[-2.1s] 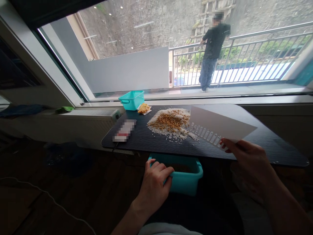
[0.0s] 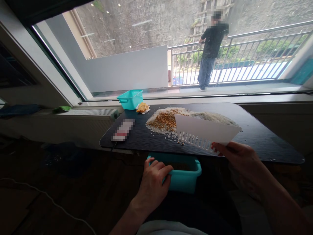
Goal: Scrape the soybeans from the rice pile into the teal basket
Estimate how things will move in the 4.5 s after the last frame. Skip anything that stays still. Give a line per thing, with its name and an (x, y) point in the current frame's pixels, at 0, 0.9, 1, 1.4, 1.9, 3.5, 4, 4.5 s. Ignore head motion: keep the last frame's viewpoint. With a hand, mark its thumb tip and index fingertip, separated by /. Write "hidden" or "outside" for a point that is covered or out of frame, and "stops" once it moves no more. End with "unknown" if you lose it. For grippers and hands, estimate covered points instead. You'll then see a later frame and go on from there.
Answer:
white slotted plastic scraper: (204, 133) (189, 145) (189, 147) (208, 122) (196, 127) (199, 120) (197, 122) (194, 123)
right hand: (211, 143)/(214, 151) (198, 155)/(198, 157) (203, 154)/(202, 156) (211, 130)/(214, 136) (203, 135)/(204, 142) (206, 125)/(208, 131) unknown

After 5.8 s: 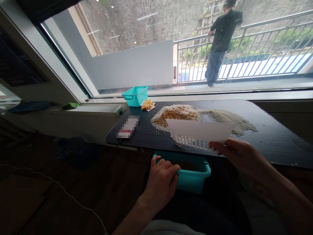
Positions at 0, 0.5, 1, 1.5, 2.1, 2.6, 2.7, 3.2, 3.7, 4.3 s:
white slotted plastic scraper: hidden (212, 137) (215, 134) (239, 125) (233, 123) (231, 116) (223, 118) (214, 126) (202, 142) (209, 136)

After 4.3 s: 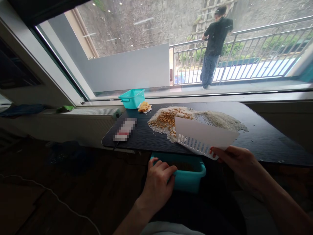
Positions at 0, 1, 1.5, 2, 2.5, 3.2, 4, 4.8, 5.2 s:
white slotted plastic scraper: (203, 136) (211, 135) (202, 139) (207, 134) (202, 131) (206, 134) stops
left hand: (171, 171)/(178, 172) (170, 172)/(178, 172) (170, 172)/(178, 172) (171, 171)/(178, 172) (171, 171)/(178, 172) (170, 172)/(178, 173) (172, 173)/(179, 174) (173, 175)/(181, 178) (172, 176)/(180, 178)
right hand: (209, 148)/(213, 157) (218, 144)/(221, 151) (212, 151)/(214, 157) (211, 144)/(215, 153) (208, 142)/(211, 149) (212, 145)/(214, 152) (213, 143)/(215, 150) (215, 144)/(215, 152) (215, 147)/(216, 153)

